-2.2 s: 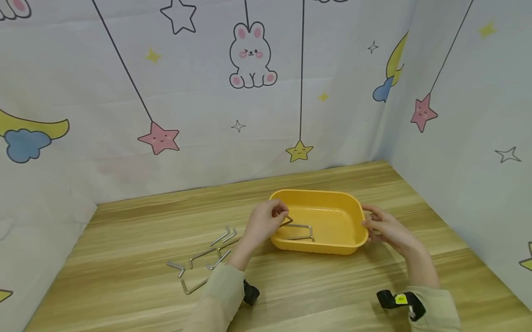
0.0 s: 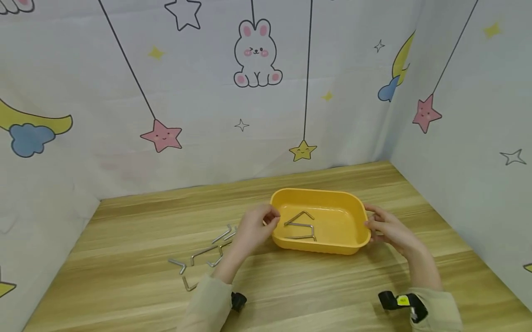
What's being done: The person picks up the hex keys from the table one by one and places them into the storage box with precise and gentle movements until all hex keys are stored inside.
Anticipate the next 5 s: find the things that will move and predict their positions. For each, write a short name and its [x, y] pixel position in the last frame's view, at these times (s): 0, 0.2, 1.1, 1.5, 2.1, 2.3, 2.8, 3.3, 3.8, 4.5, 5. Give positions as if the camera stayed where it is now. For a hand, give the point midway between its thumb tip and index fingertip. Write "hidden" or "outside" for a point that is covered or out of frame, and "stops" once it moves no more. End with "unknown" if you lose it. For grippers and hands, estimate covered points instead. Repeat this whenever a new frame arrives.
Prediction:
left hand: [274, 218] [275, 222] [257, 247] [249, 255] [234, 266] [228, 269] [213, 274] [207, 277] [206, 275] [205, 275] [201, 275]

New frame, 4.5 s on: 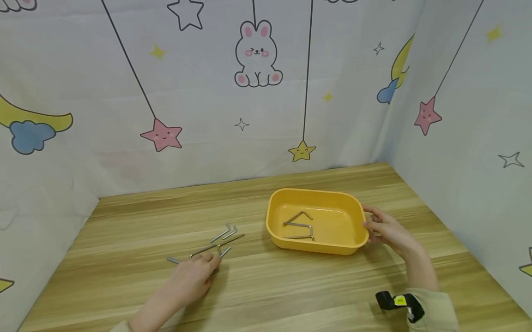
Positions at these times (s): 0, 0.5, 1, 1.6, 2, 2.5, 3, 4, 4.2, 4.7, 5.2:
dark bronze hex key: hidden hidden [211, 272] [211, 272] [211, 272] [211, 270] [211, 267] [228, 252] [232, 247] [242, 235] [255, 226]
left hand: [207, 270] [203, 271] [203, 272] [204, 274] [206, 274] [206, 271] [206, 267] [224, 252] [226, 247] [238, 237] [253, 227]

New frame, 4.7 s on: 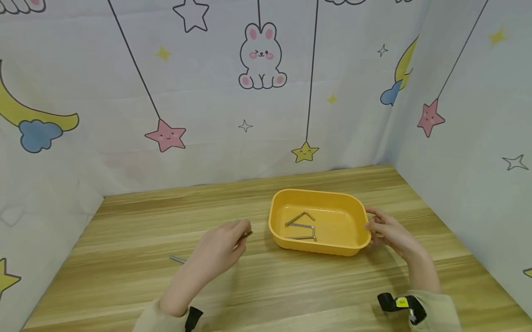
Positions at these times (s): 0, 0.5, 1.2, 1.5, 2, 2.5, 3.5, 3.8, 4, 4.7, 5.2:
dark bronze hex key: [245, 235] [258, 226] [272, 219] [275, 218] [278, 221] [280, 224] [285, 226] stops
left hand: [241, 237] [257, 227] [276, 219] [282, 217] [286, 216] [288, 218] [284, 209] [284, 207] [282, 209] [269, 223] [264, 231]

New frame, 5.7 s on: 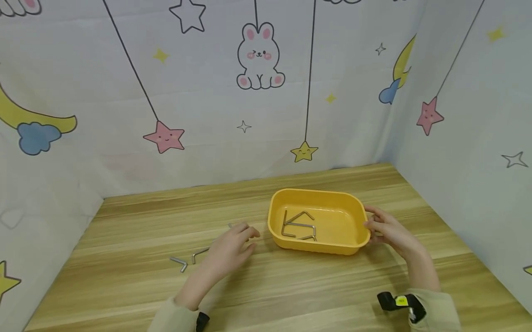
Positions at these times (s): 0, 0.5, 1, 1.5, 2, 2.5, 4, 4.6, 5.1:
left hand: [253, 240] [241, 247] [229, 252] [222, 258] [221, 259] [222, 260] [219, 260] [218, 261] [223, 259]

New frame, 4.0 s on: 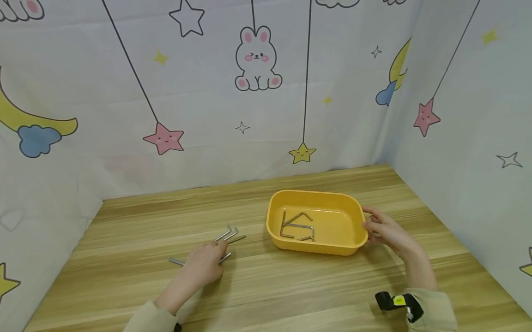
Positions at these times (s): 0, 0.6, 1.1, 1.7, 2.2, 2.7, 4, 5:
silver hex key: [224, 258] [225, 260] [230, 256] [242, 246] [256, 237] [268, 228] [302, 217] [320, 222]
left hand: [217, 259] [216, 261] [221, 259] [232, 250] [246, 242] [259, 232] [296, 218] [310, 220]

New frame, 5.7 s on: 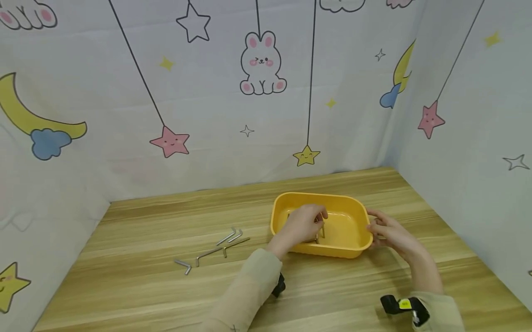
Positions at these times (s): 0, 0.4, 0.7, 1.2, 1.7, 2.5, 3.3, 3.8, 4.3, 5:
left hand: [319, 219] [317, 215] [315, 216] [307, 217] [298, 220] [288, 226] [273, 232] [266, 238] [254, 242] [239, 244]

